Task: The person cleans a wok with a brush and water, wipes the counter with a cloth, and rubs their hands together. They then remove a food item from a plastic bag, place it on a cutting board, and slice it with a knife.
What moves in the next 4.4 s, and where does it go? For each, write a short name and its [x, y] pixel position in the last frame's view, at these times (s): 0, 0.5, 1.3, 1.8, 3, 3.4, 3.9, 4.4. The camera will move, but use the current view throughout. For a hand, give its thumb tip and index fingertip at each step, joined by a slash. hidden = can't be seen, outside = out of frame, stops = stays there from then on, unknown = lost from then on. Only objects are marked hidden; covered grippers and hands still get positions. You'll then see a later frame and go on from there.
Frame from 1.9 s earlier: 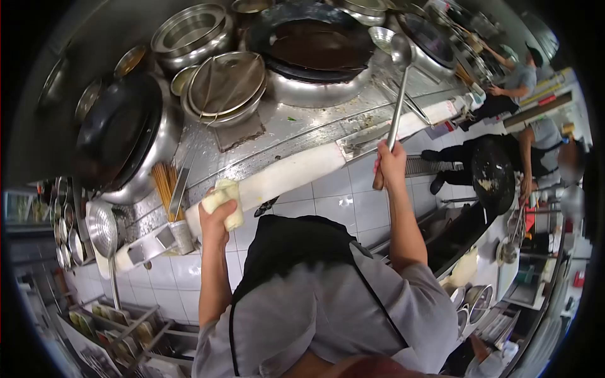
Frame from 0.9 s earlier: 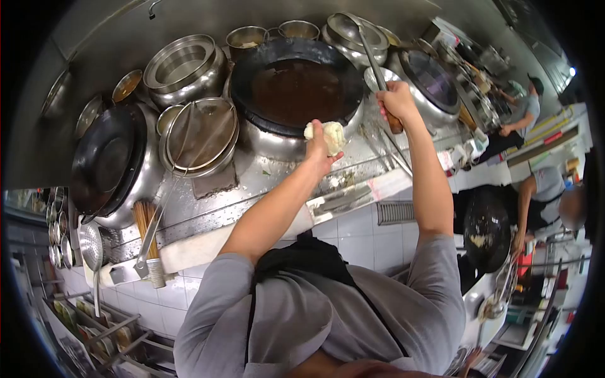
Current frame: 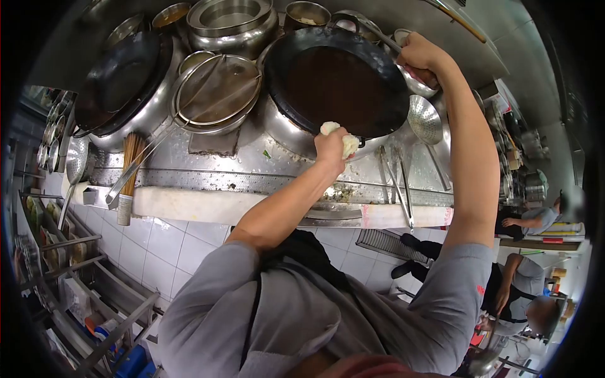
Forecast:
steel ladle with wooden handle: [386, 40] [395, 47] [327, 28] [292, 21] [285, 11] outside outside outside
folded pale yellow cloth: [341, 139] [320, 152] [260, 174] [247, 176] [244, 170] [234, 164] [216, 156] [249, 173]
black wok: [335, 82] [339, 93] [310, 95] [300, 92] [306, 83] [304, 67] [279, 44] [314, 62]
left hand: [347, 131]/[344, 129] [327, 144]/[326, 142] [262, 162]/[263, 162] [249, 163]/[249, 163] [241, 152]/[243, 157] [229, 143]/[233, 151] [214, 139]/[222, 144] [250, 160]/[265, 166]
right hand: [403, 62]/[407, 64] [419, 77]/[424, 78] [378, 66]/[381, 67] [345, 50]/[354, 52] [338, 30]/[348, 28] [312, 7]/[329, 12] [183, 4]/outside [329, 11]/outside

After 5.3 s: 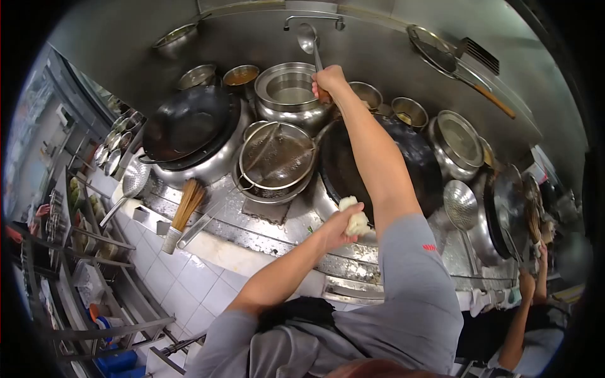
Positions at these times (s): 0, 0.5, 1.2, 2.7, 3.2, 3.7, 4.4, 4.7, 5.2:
steel ladle with wooden handle: [317, 59] [311, 69] [308, 102] [347, 221] [325, 260] [364, 266] [356, 265] [356, 187] [291, 94]
folded pale yellow cloth: [354, 217] [218, 231] [220, 259] [203, 251] [384, 140] [263, 200] [233, 253] [226, 255] [228, 258]
long-handled wire mesh strainer: [277, 156] [277, 156] [273, 166] [270, 114] [292, 103] [311, 94] [273, 159] stops
left hand: [363, 209]/[362, 216] [226, 232]/[212, 217] [218, 249]/[225, 247] [197, 252]/[209, 246] [382, 151]/[377, 141] [286, 215]/[273, 197] [223, 254]/[229, 255] [212, 256]/[220, 256] [217, 256]/[223, 257]
right hand: [314, 76]/[314, 80] [317, 80]/[320, 86] [311, 100]/[314, 103] [348, 280]/[350, 262] [354, 291]/[349, 289] [399, 322]/[388, 303] [372, 319]/[355, 302] [357, 235]/[371, 223] [285, 103]/[284, 103]

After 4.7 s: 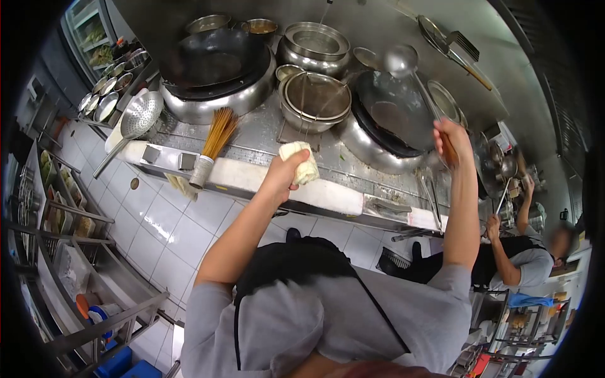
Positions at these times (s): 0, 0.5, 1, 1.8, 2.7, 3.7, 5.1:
steel ladle with wooden handle: [426, 99] [336, 45] [355, 43] [411, 117] [295, 50] [250, 155] [250, 155]
folded pale yellow cloth: [301, 163] [304, 164] [302, 171] [182, 217] [146, 155] [170, 154] [170, 154]
left hand: [307, 153]/[309, 156] [315, 151]/[314, 156] [305, 150]/[310, 155] [175, 213]/[179, 206] [143, 152]/[144, 141] [107, 161]/[111, 142] [168, 190]/[173, 188]
right hand: [436, 122]/[437, 120] [337, 47]/[339, 47] [374, 42]/[373, 41] [408, 119]/[407, 121] [263, 57]/[277, 48] [189, 173]/[201, 157] [164, 277]/[167, 279]

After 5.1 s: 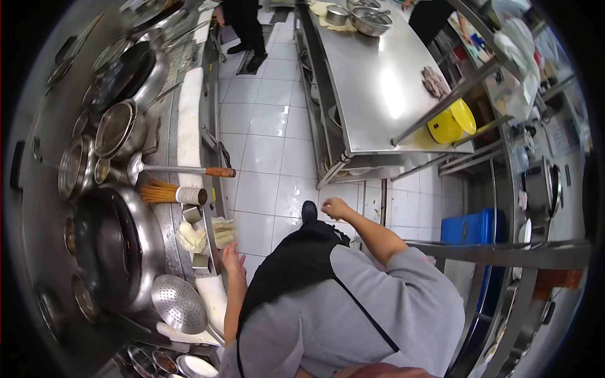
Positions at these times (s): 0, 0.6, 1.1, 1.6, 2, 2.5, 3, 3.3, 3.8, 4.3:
steel ladle with wooden handle: [176, 169] [176, 169] [176, 169] [171, 165] [95, 142] [77, 156] [177, 175] stops
yellowish hand towel: [223, 232] [237, 237] [244, 232] [224, 230] stops
left hand: [234, 243]/[232, 242] [237, 233]/[245, 232] [246, 241]/[244, 244] [260, 250]/[256, 248] [258, 280]/[256, 285] [265, 261]/[263, 263] [256, 254]/[257, 253] [264, 257]/[263, 259] [282, 262]/[272, 271] [277, 243]/[270, 241]
right hand: [322, 210]/[324, 210] [252, 250]/[254, 241] [274, 230]/[278, 227] [215, 173]/[207, 165] [115, 150]/[118, 152] [88, 163]/[93, 161] [222, 186]/[223, 181] [223, 182]/[222, 172] [358, 159]/[361, 152] [346, 166]/[350, 160]

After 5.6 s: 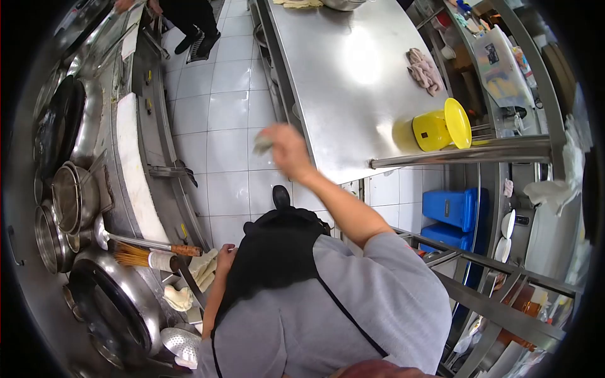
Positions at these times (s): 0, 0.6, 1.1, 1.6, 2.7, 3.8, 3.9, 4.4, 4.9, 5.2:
small off-white rag: [263, 143] [308, 48] [336, 175] hidden hidden hidden hidden hidden hidden hidden
left hand: [237, 249]/[232, 247] [246, 261]/[245, 260] [247, 250]/[246, 249] [227, 254]/[226, 254] [295, 242]/[294, 241] [397, 283]/[416, 260] [393, 283]/[411, 257] [368, 231]/[368, 188] [416, 309]/[433, 251] [397, 323]/[428, 293]
right hand: [279, 144]/[265, 135] [302, 48]/[292, 39] [340, 184]/[327, 177] [350, 167]/[344, 163] [349, 249]/[344, 245] [397, 244]/[373, 222] [387, 241]/[367, 223] [460, 311]/[459, 263] [403, 320]/[430, 260] [430, 274]/[418, 232]

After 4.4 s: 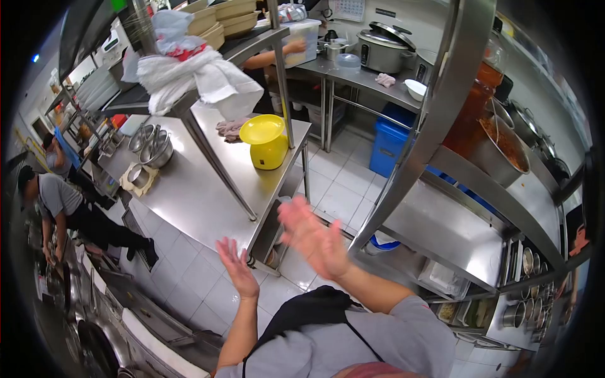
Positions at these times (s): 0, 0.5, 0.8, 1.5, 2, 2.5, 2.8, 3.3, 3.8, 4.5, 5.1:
left hand: [227, 261]/[218, 241] [261, 270]/[246, 227] [326, 288]/[306, 244] [308, 285]/[312, 288] [298, 278]/[283, 237] [242, 256]/[225, 230] [255, 261]/[231, 235] [241, 241]/[228, 226] [239, 239]/[227, 228] [239, 239]/[228, 230] [237, 237]/[217, 225]
right hand: [344, 218]/[295, 200] [273, 285]/[256, 233] [306, 230]/[271, 223] [293, 250]/[264, 260] [285, 255]/[269, 236] [268, 285]/[251, 263] [282, 267]/[261, 267] [365, 298]/[373, 301] [316, 292]/[316, 295] [319, 297]/[323, 300] [271, 263]/[275, 267]

